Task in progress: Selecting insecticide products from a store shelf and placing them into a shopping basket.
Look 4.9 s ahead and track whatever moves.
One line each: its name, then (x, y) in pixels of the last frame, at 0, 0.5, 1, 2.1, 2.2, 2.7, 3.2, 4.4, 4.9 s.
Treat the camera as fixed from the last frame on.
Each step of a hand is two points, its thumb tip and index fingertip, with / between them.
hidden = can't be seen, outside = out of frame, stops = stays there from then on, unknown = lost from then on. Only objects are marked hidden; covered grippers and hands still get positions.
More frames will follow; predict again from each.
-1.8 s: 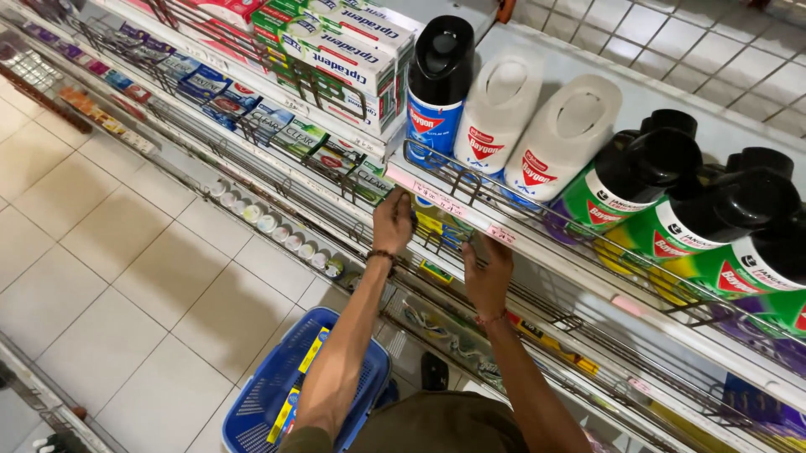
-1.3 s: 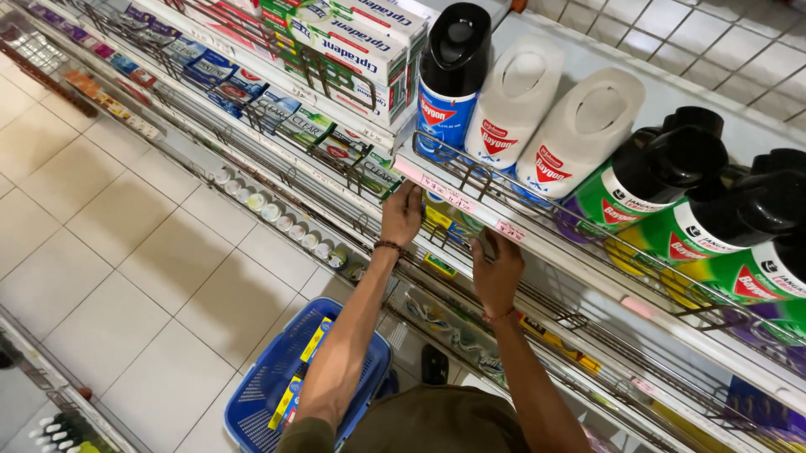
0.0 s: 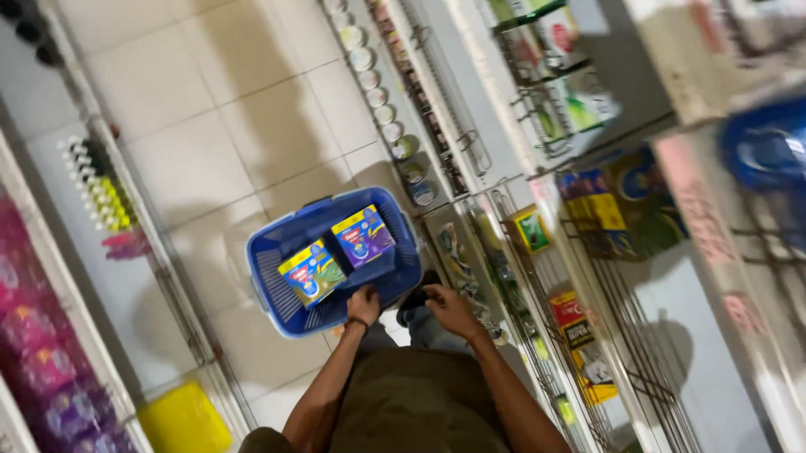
purple Baygon mosquito coil box: (363, 237) (363, 237) (364, 249) (396, 263) (419, 275) (644, 421) outside outside outside
left hand: (376, 293)/(373, 284) (366, 286)/(354, 279) (378, 284)/(352, 275) (361, 291)/(357, 282) (375, 299)/(373, 286) (546, 397)/(548, 379) outside (706, 440)/(711, 419) outside/(748, 442)
right hand: (426, 304)/(423, 289) (390, 281)/(390, 264) (384, 271)/(396, 248) (420, 293)/(427, 283) (438, 306)/(445, 297) outside outside outside outside

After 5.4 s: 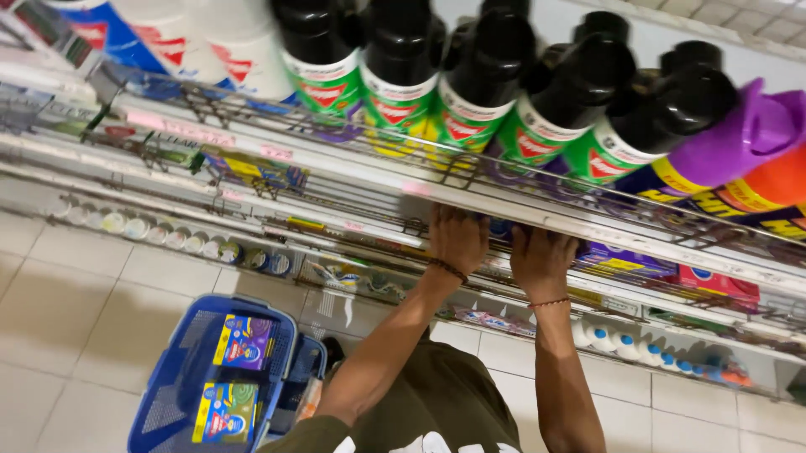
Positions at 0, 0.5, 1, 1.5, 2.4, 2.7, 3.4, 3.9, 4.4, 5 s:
purple Baygon mosquito coil box: (244, 342) (244, 342) (244, 342) (275, 343) (266, 352) (245, 352) (328, 297) (461, 267) (515, 252) (513, 247)
left hand: (483, 220)/(472, 209) (314, 309)/(314, 298) (274, 391)/(270, 383) (299, 359)/(283, 358) (279, 371)/(262, 377) (249, 380)/(235, 383) (298, 330)/(284, 314) (421, 277)/(419, 252) (481, 231)/(474, 221) (484, 230)/(477, 225)
right hand: (512, 231)/(530, 212) (370, 306)/(375, 283) (276, 364)/(257, 354) (296, 342)/(285, 331) (275, 355)/(269, 325) (265, 353)/(255, 324) (360, 328)/(363, 288) (492, 312)/(513, 270) (553, 263)/(558, 245) (543, 262)/(550, 236)

